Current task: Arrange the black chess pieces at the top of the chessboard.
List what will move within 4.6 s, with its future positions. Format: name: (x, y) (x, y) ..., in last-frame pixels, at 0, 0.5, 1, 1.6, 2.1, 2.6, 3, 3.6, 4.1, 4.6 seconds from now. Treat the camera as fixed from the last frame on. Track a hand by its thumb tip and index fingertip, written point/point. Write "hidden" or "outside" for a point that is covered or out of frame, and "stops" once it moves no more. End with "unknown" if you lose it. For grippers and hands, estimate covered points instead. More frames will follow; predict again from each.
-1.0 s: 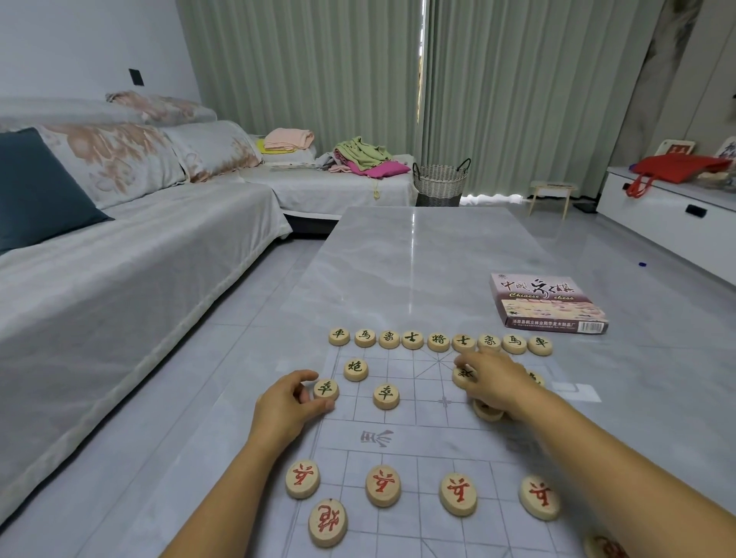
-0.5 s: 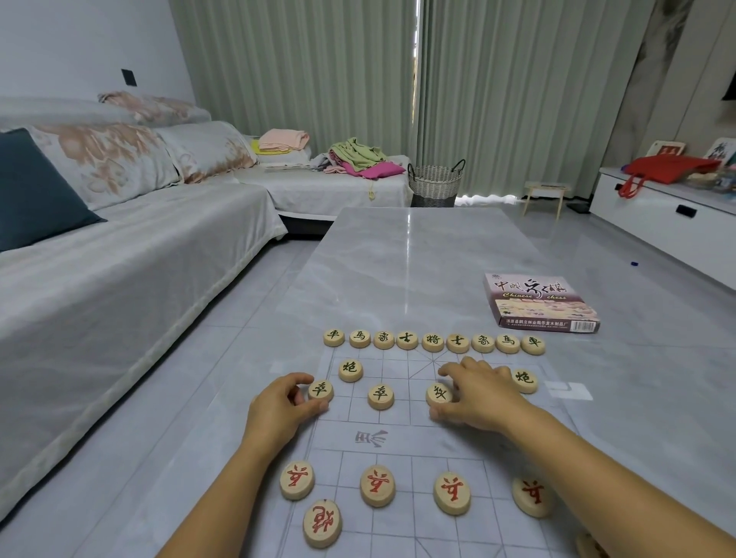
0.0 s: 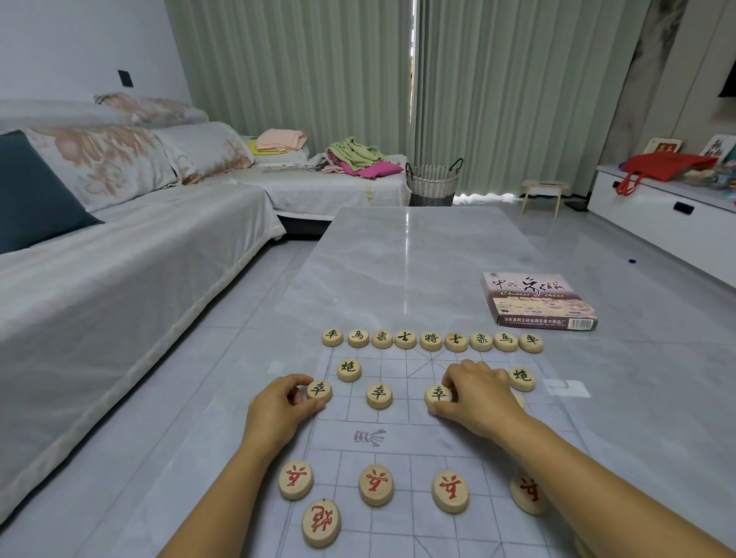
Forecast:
round wooden black soldier piece: (479, 406) (479, 406) (478, 403) (537, 412) (502, 402) (496, 401) stops
round wooden black soldier piece: (516, 400) (516, 400) hidden hidden hidden hidden (583, 426) (567, 401) stops
right hand: (426, 395)/(442, 380) (506, 367)/(502, 360) (470, 395)/(458, 372) (515, 401)/(542, 393) (494, 399)/(503, 379) (509, 374)/(520, 361) (570, 437)/(576, 408) (553, 407)/(555, 382) stops

